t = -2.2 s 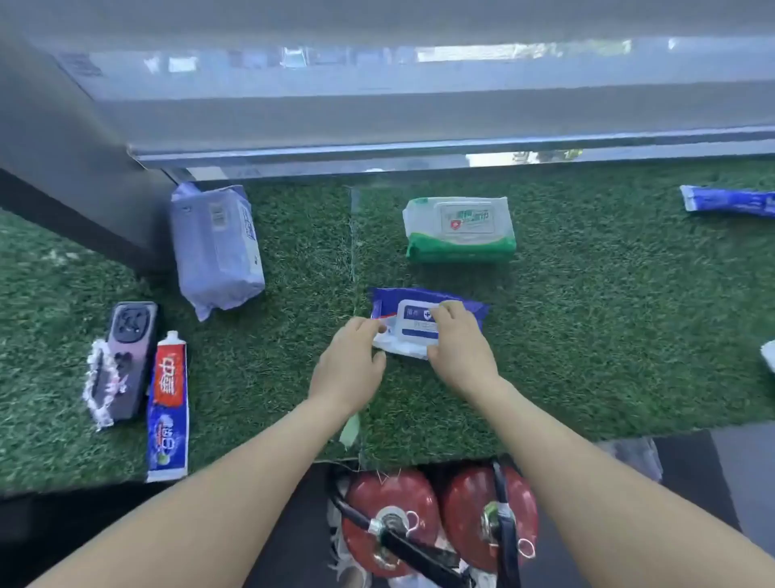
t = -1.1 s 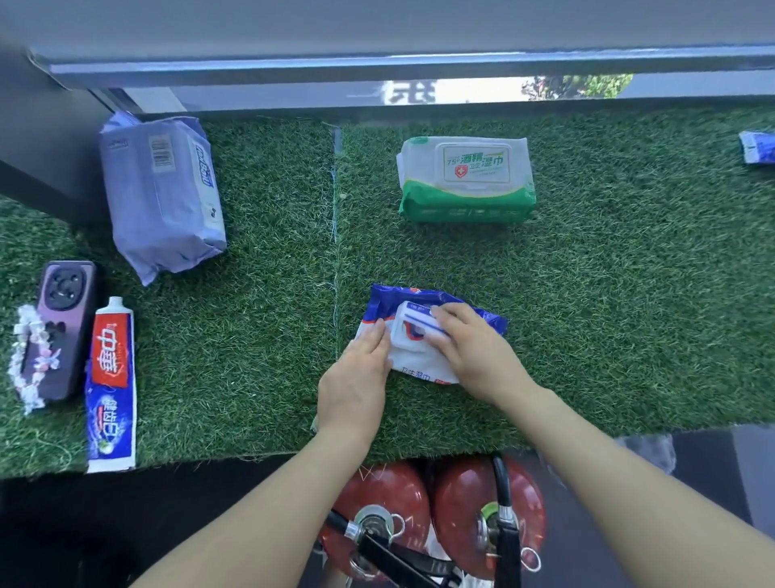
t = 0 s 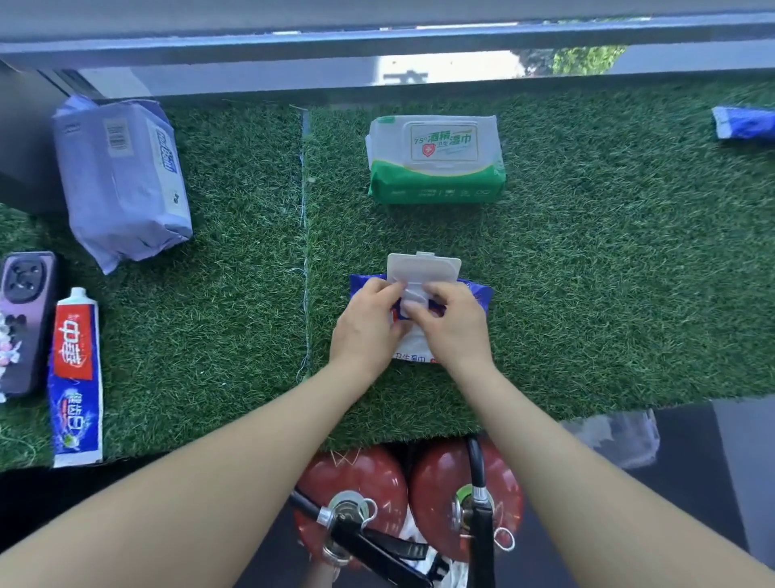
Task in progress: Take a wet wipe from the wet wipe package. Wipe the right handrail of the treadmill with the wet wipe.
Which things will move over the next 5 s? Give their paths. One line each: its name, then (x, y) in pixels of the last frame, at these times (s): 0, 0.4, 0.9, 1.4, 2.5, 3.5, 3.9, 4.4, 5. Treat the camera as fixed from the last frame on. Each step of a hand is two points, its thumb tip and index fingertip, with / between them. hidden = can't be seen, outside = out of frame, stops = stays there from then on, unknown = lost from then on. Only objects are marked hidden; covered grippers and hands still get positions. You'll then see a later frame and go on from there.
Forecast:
white wet wipe: (414, 298) (453, 289) (500, 318) (485, 382) hidden hidden hidden hidden hidden
left hand: (409, 319)/(405, 283) (412, 319)/(414, 296) (404, 315)/(406, 288) (451, 395)/(436, 394) unknown
right hand: (409, 302)/(414, 296) (484, 272)/(480, 281) (532, 309)/(529, 310) (498, 335)/(473, 328) unknown

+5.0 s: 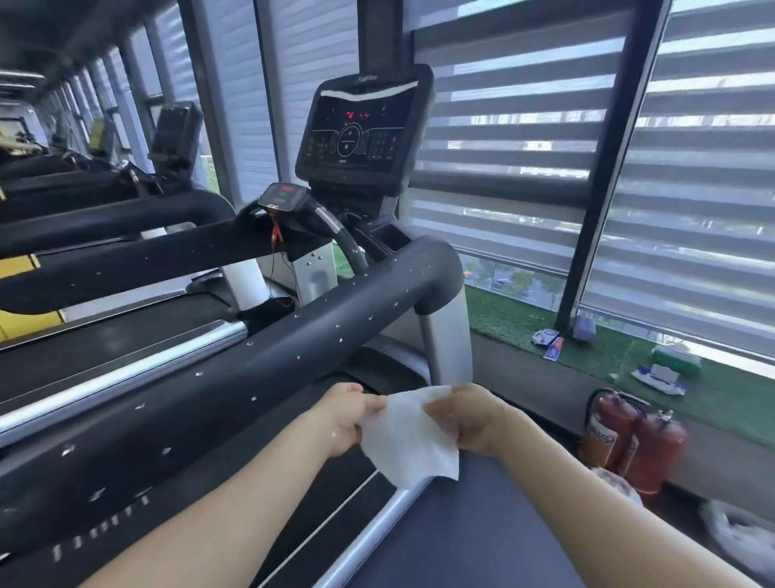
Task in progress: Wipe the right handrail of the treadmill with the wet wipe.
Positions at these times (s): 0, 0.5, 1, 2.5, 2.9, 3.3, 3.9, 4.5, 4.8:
white wet wipe: (409, 434) (446, 395) (469, 384) (444, 360) (446, 340) (451, 301) (458, 276) (430, 261) (424, 257)
left hand: (388, 397)/(378, 389) (429, 392)/(431, 371) (448, 356)/(443, 362) (433, 342)/(431, 342) (443, 323)/(444, 323) (458, 297)/(460, 297) (451, 284)/(460, 274) (410, 261)/(420, 259) (410, 261)/(419, 256)
right hand: (422, 414)/(418, 410) (481, 387)/(476, 370) (496, 358)/(507, 366) (491, 353)/(467, 353) (444, 329)/(434, 328) (460, 295)/(454, 284) (455, 272)/(451, 284) (434, 259)/(431, 258) (428, 256)/(424, 259)

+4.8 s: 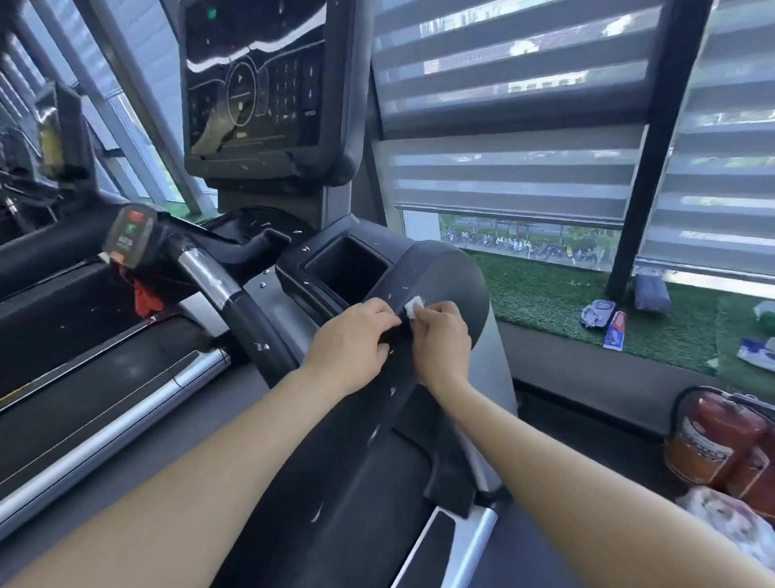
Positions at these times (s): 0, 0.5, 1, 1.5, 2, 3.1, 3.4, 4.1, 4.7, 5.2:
white wet wipe: (414, 308) (410, 320) (410, 324) (414, 333) (420, 331) (418, 356) (446, 339) (422, 363) (417, 306) (410, 307)
left hand: (385, 335)/(402, 313) (389, 336)/(407, 312) (388, 337)/(406, 313) (387, 337)/(405, 316) (385, 337)/(404, 316) (381, 340)/(401, 318) (380, 342)/(402, 320) (379, 344)/(400, 322) (377, 337)/(397, 319) (355, 369)/(370, 350)
right hand: (421, 308)/(414, 309) (414, 319)/(410, 324) (412, 326)/(405, 337) (416, 326)/(417, 357) (422, 325)/(417, 352) (423, 352)/(411, 368) (451, 334)/(441, 354) (427, 358)/(435, 383) (425, 307)/(417, 311) (426, 323)/(411, 308)

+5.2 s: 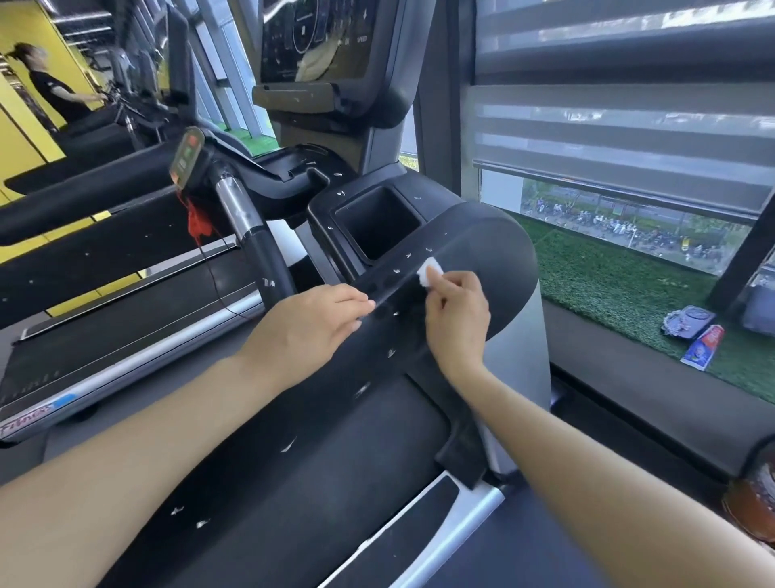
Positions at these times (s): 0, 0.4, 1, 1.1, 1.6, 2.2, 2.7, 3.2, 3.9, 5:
white wet wipe: (429, 272) (400, 296) (415, 276) (426, 266) (426, 276) (422, 290) (425, 310) (433, 319) (382, 360) (403, 377)
right hand: (442, 292)/(430, 273) (406, 308)/(401, 298) (425, 291)/(416, 279) (438, 279)/(429, 274) (432, 284)/(427, 277) (428, 298)/(419, 295) (428, 319)/(419, 310) (437, 328)/(430, 316) (382, 368)/(373, 356) (404, 371)/(393, 375)

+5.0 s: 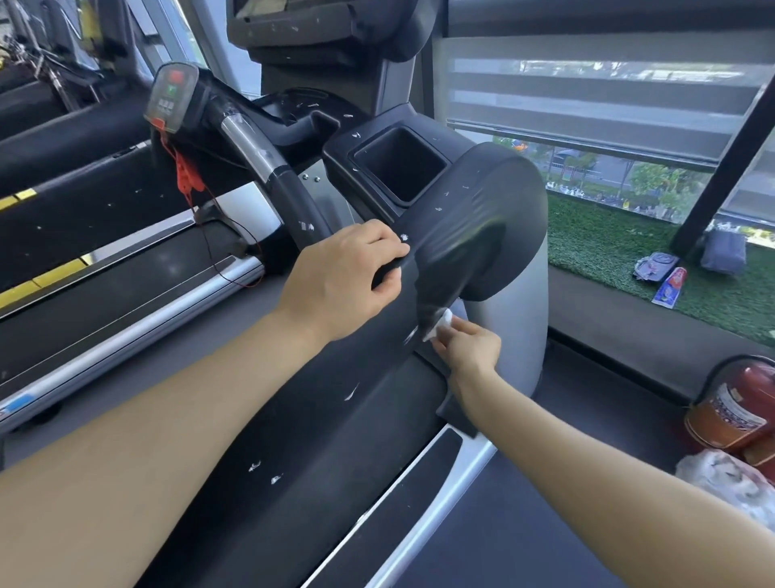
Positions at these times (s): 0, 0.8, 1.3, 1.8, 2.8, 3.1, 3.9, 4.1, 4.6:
white wet wipe: (441, 323) (443, 310) (449, 243) (430, 237) (412, 273) (375, 316) (413, 318) (400, 333) (415, 340)
left hand: (396, 261)/(403, 247) (396, 264)/(404, 251) (392, 264)/(402, 254) (354, 286)/(369, 278) (357, 282)/(370, 271) (357, 281)/(370, 269) (367, 289)/(374, 270) stops
right hand: (440, 317)/(432, 321) (447, 301)/(433, 327) (453, 247)/(445, 236) (441, 244)/(433, 227) (413, 265)/(413, 259) (377, 314)/(370, 309) (421, 324)/(411, 320) (405, 336)/(390, 334) (420, 334)/(400, 350)

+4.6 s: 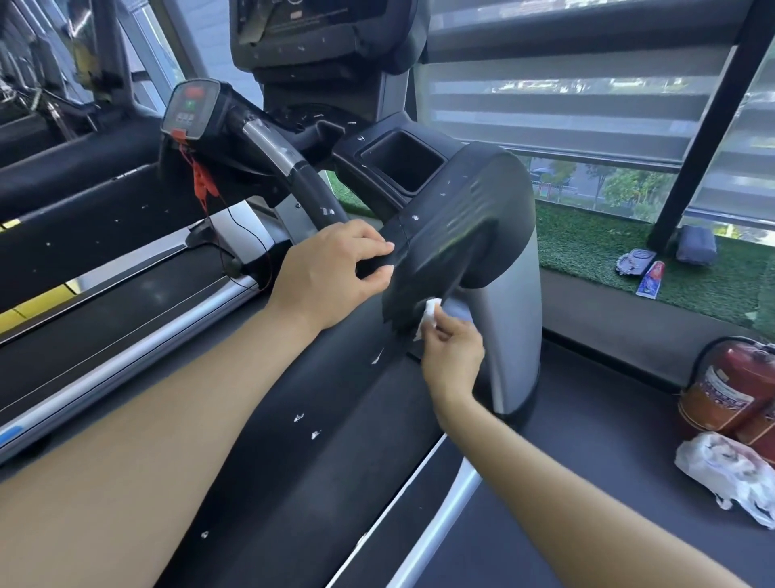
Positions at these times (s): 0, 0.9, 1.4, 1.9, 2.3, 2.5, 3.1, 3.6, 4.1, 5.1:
white wet wipe: (430, 313) (422, 333) (408, 335) (385, 308) (401, 271) (358, 317) (356, 314) (369, 296) (374, 323) (366, 361)
left hand: (389, 262)/(392, 245) (389, 260)/(394, 243) (390, 259)/(394, 242) (338, 287)/(356, 272) (320, 307)/(335, 290) (319, 307)/(335, 290) (317, 307)/(336, 289) (318, 307)/(335, 290) (316, 308)/(334, 292) (329, 313)/(335, 292)
right hand: (434, 307)/(416, 324) (422, 333)/(411, 349) (412, 338)/(397, 333) (392, 316)/(380, 308) (411, 278)/(405, 274) (369, 338)/(359, 327) (361, 323)/(350, 303) (375, 311)/(367, 280) (378, 325)/(363, 320) (369, 366)/(355, 356)

